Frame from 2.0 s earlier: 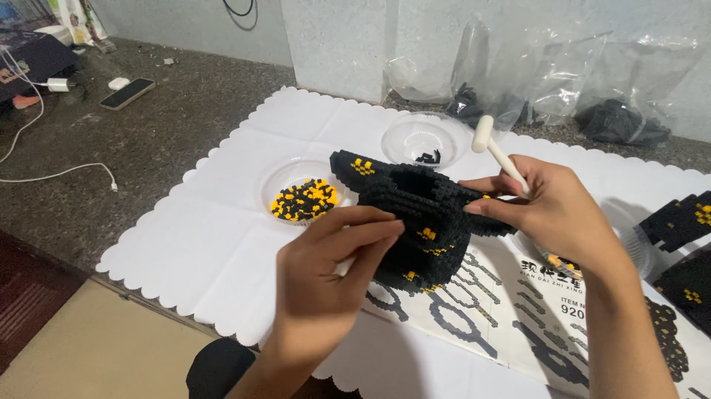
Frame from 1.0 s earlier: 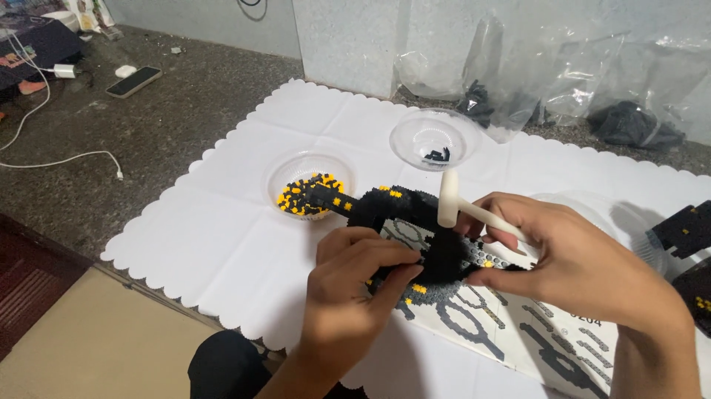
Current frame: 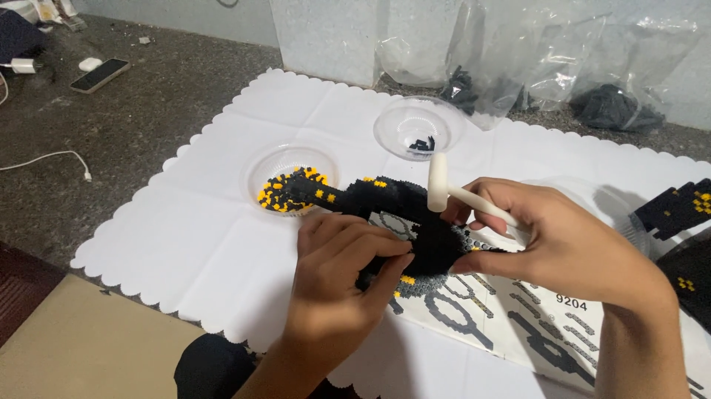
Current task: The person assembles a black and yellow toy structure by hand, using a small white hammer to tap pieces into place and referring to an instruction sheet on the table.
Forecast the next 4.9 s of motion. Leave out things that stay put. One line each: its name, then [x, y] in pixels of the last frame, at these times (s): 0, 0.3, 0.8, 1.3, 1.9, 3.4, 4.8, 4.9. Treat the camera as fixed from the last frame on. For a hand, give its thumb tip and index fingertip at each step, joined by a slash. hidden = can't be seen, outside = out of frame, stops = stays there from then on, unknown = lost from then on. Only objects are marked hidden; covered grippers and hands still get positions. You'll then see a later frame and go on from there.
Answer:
black and yellow brick structure: [398, 233] [398, 233] [398, 236] [398, 237] [390, 239] [383, 243] [397, 239] [398, 238]
small white hammer: [463, 196] [462, 196] [460, 199] [459, 201] [467, 204] [466, 223] [478, 192] [478, 192]
left hand: [404, 251]/[406, 255] [403, 252]/[404, 258] [406, 253]/[405, 258] [397, 256]/[403, 255] [388, 264]/[393, 265] [385, 274]/[388, 278] [399, 258]/[405, 265] [399, 259]/[406, 268]
right hand: [457, 267]/[508, 235] [456, 266]/[512, 233] [458, 270]/[507, 238] [457, 273]/[506, 242] [454, 280]/[453, 241] [455, 295]/[507, 258] [463, 260]/[457, 236] [461, 263]/[456, 237]

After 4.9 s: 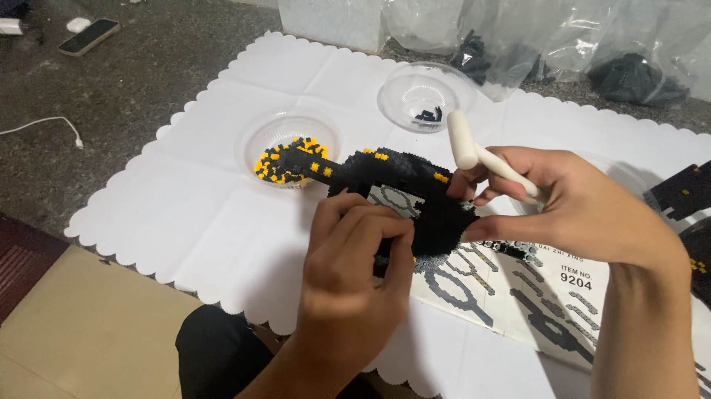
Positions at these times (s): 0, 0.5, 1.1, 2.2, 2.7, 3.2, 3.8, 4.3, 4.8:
black and yellow brick structure: [400, 208] [402, 212] [395, 217] [389, 220] [391, 219] [390, 218] [395, 217] stops
small white hammer: [489, 160] [487, 161] [501, 166] [501, 178] stops
left hand: [401, 229]/[407, 238] [399, 234]/[406, 248] [414, 244]/[404, 246] [384, 264]/[399, 262] [395, 265]/[404, 258] [389, 265]/[400, 262] [393, 247]/[406, 256] [393, 258]/[393, 284] [410, 265]/[407, 256]
right hand: [466, 236]/[462, 209] [470, 238]/[468, 211] [484, 244]/[510, 226] [483, 254]/[459, 211] [482, 255]/[459, 210] [482, 255]/[464, 213] [479, 250]/[460, 215] [475, 249]/[458, 214] [484, 254]/[465, 216]

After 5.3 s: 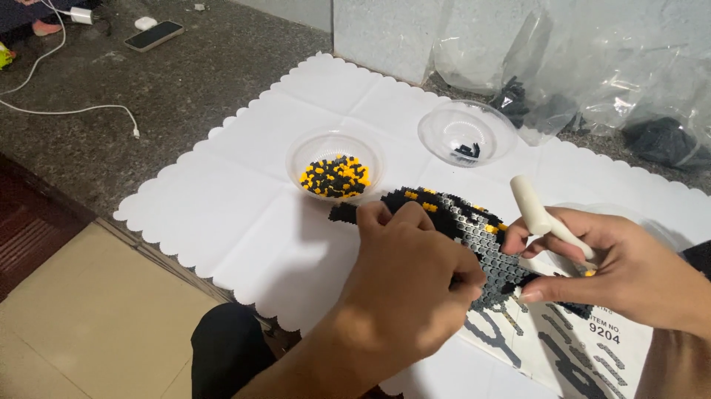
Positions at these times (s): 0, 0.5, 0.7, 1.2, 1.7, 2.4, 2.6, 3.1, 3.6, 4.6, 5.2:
small white hammer: [552, 225] [555, 225] [555, 225] [554, 226] [552, 226] [548, 225] [550, 226] [544, 223] [544, 224] [544, 232] [546, 240]
left hand: [467, 282]/[479, 297] [468, 287]/[474, 278] [457, 276]/[465, 292] [463, 279]/[469, 288] [469, 283]/[471, 289] [463, 278]/[470, 287] [462, 276]/[475, 290] [474, 294]/[474, 290] [470, 281]/[475, 295] [469, 299]/[474, 260] [469, 300]/[473, 269]
right hand: [523, 294]/[504, 250] [527, 292]/[506, 250] [526, 295]/[506, 249] [526, 294]/[504, 247] [523, 294]/[503, 250] [520, 297]/[505, 254] [520, 295]/[506, 255] [521, 293]/[503, 252] [520, 295]/[503, 254] [519, 306]/[502, 257] [520, 309]/[500, 262]

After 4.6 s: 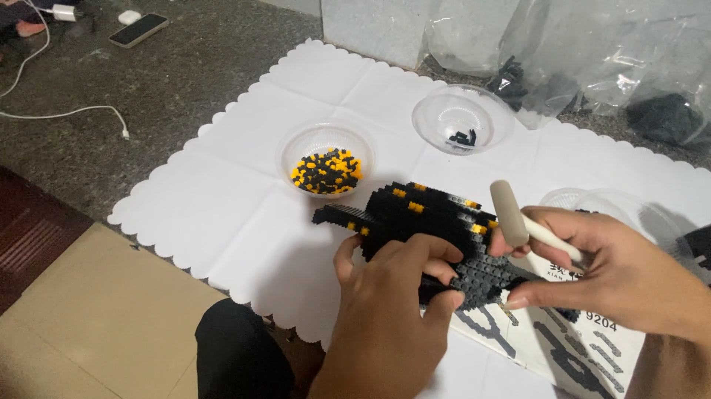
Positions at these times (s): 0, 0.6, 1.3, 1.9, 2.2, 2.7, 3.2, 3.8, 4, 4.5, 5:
small white hammer: [533, 228] [535, 236] [536, 240] [538, 233] [542, 229] [545, 226] [543, 227] [546, 224] [542, 226] [543, 216] [537, 220]
left hand: [455, 301]/[458, 262] [454, 302]/[457, 271] [445, 293]/[452, 264] [444, 283]/[456, 267] [447, 281]/[445, 279] [453, 292]/[459, 289] [433, 288]/[446, 289] [436, 297]/[438, 284] [458, 275]/[445, 269] [463, 261]/[456, 270] [460, 278]/[460, 260]
right hand: [507, 304]/[490, 255] [509, 307]/[489, 259] [509, 308]/[487, 257] [514, 302]/[495, 253] [513, 298]/[498, 249] [518, 293]/[508, 257] [515, 295]/[509, 261] [515, 292]/[502, 246] [515, 295]/[502, 252] [517, 283]/[547, 274] [515, 289]/[499, 249]

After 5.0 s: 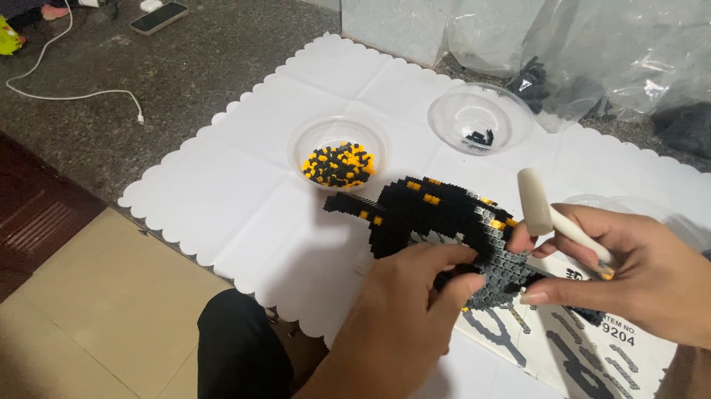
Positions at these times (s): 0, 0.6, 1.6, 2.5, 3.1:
small white hammer: [559, 222] [558, 215] [555, 213] [557, 213] [566, 206]
left hand: [475, 276]/[475, 259] [486, 268]/[489, 257] [481, 294]/[480, 250] [486, 288]/[479, 249] [489, 293]/[476, 246]
right hand: [532, 294]/[516, 251] [532, 289]/[530, 262] [532, 291]/[513, 241] [530, 288]/[515, 244] [522, 278]/[599, 272]

